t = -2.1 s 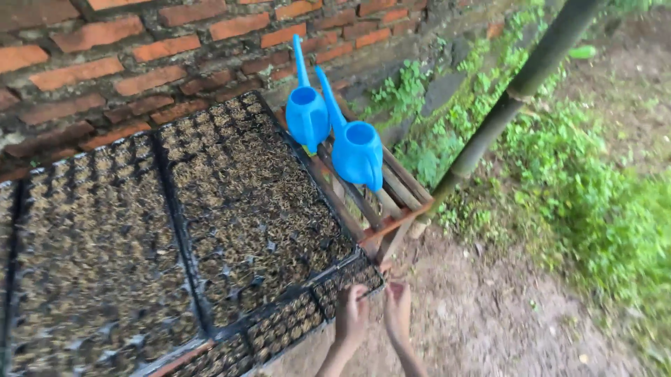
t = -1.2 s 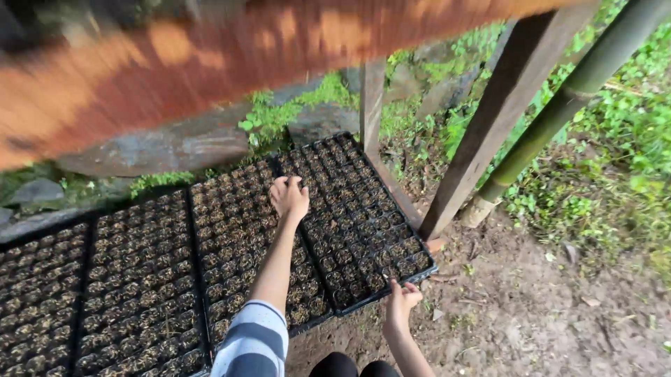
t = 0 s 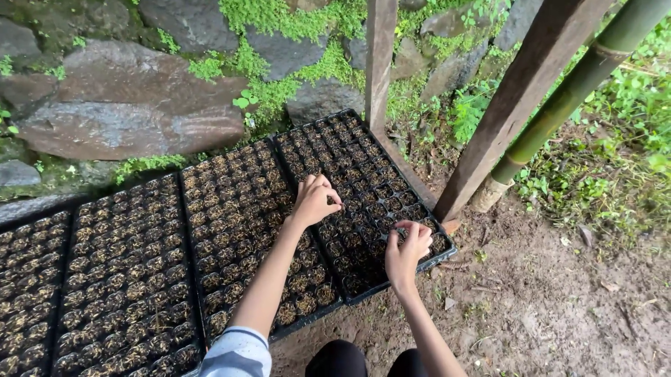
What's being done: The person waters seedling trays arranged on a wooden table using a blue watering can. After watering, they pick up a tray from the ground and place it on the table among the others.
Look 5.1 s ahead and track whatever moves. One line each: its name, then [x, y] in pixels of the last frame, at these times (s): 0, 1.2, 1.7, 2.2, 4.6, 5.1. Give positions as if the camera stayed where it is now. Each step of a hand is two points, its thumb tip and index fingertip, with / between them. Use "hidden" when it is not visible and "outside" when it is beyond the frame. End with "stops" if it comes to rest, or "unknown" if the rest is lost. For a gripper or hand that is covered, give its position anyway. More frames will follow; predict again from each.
black seedling tray filled with soil: [359, 199] [355, 203] [363, 212] [362, 210] [385, 222] [386, 224]
left hand: [339, 208]/[337, 206] [286, 161]/[282, 155] [320, 171]/[334, 160] [342, 174]/[347, 168] [316, 144]/[308, 148] [314, 141]/[305, 146]
right hand: [394, 233]/[398, 229] [414, 267]/[396, 269] [429, 278]/[417, 277] [426, 275]/[414, 278] unknown

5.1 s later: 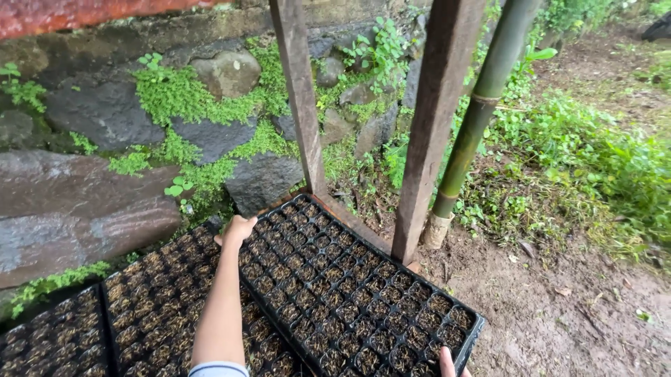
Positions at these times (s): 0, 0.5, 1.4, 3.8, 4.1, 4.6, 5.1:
black seedling tray filled with soil: [349, 290] [365, 300] [397, 310] hidden hidden hidden hidden
left hand: [254, 218]/[246, 225] [268, 229]/[253, 243] [256, 269]/[238, 258] unknown

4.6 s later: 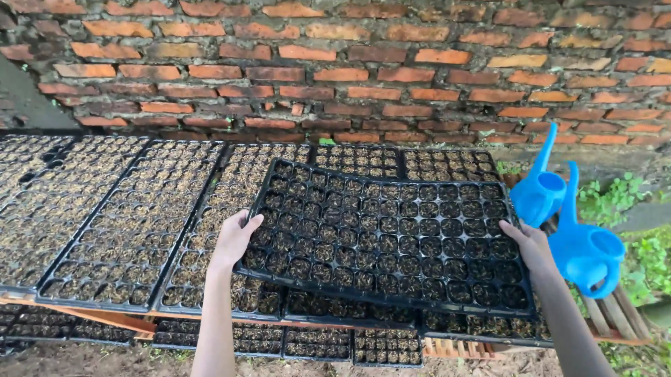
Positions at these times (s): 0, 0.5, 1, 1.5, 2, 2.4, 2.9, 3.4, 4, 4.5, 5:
black seedling tray filled with soil: [383, 239] [368, 235] stops
left hand: [260, 216]/[246, 230] [255, 228]/[251, 238] [258, 232]/[243, 245] [253, 213]/[245, 227] [330, 221]/[321, 205] [413, 254]/[408, 236] [470, 272]/[462, 244] [469, 295]/[466, 257] [373, 251]/[362, 222] [253, 234]/[239, 225] [244, 234]/[242, 223]
right hand: [500, 221]/[513, 223] [476, 224]/[477, 234] [472, 227]/[489, 246] [445, 237]/[456, 228] [489, 233]/[506, 228] [578, 251]/[588, 248] [587, 247]/[590, 243] [497, 247]/[500, 241] [484, 252]/[491, 252] [487, 264]/[490, 257] [478, 256]/[487, 250]

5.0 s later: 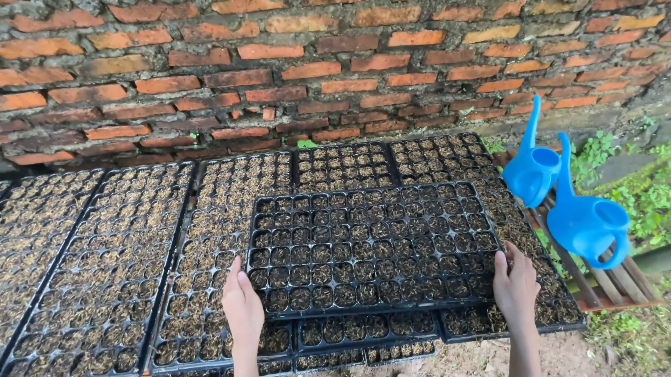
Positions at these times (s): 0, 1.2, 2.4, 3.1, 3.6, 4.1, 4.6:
black seedling tray filled with soil: [374, 247] [376, 247] [374, 250] [374, 248] [372, 242] [374, 226] [383, 198]
left hand: [241, 272]/[237, 258] [243, 280]/[243, 263] [243, 282]/[247, 251] [245, 241]/[251, 257] [240, 232]/[249, 240] [234, 212]/[244, 221] [228, 181]/[237, 190]
right hand: [500, 253]/[505, 244] [508, 253]/[501, 247] [504, 251]/[500, 237] [497, 223]/[490, 238] [500, 212]/[493, 223] [522, 194]/[516, 207] [540, 159]/[540, 178]

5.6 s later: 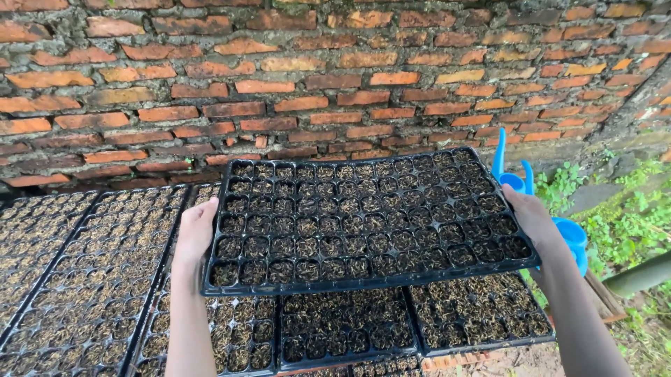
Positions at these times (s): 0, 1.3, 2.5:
black seedling tray filled with soil: [362, 220] [349, 265] [349, 268]
left hand: [215, 199]/[205, 224] [221, 258]/[222, 280] [220, 264]/[222, 287]
right hand: [502, 184]/[493, 205] [464, 233]/[475, 255] [464, 242]/[477, 262]

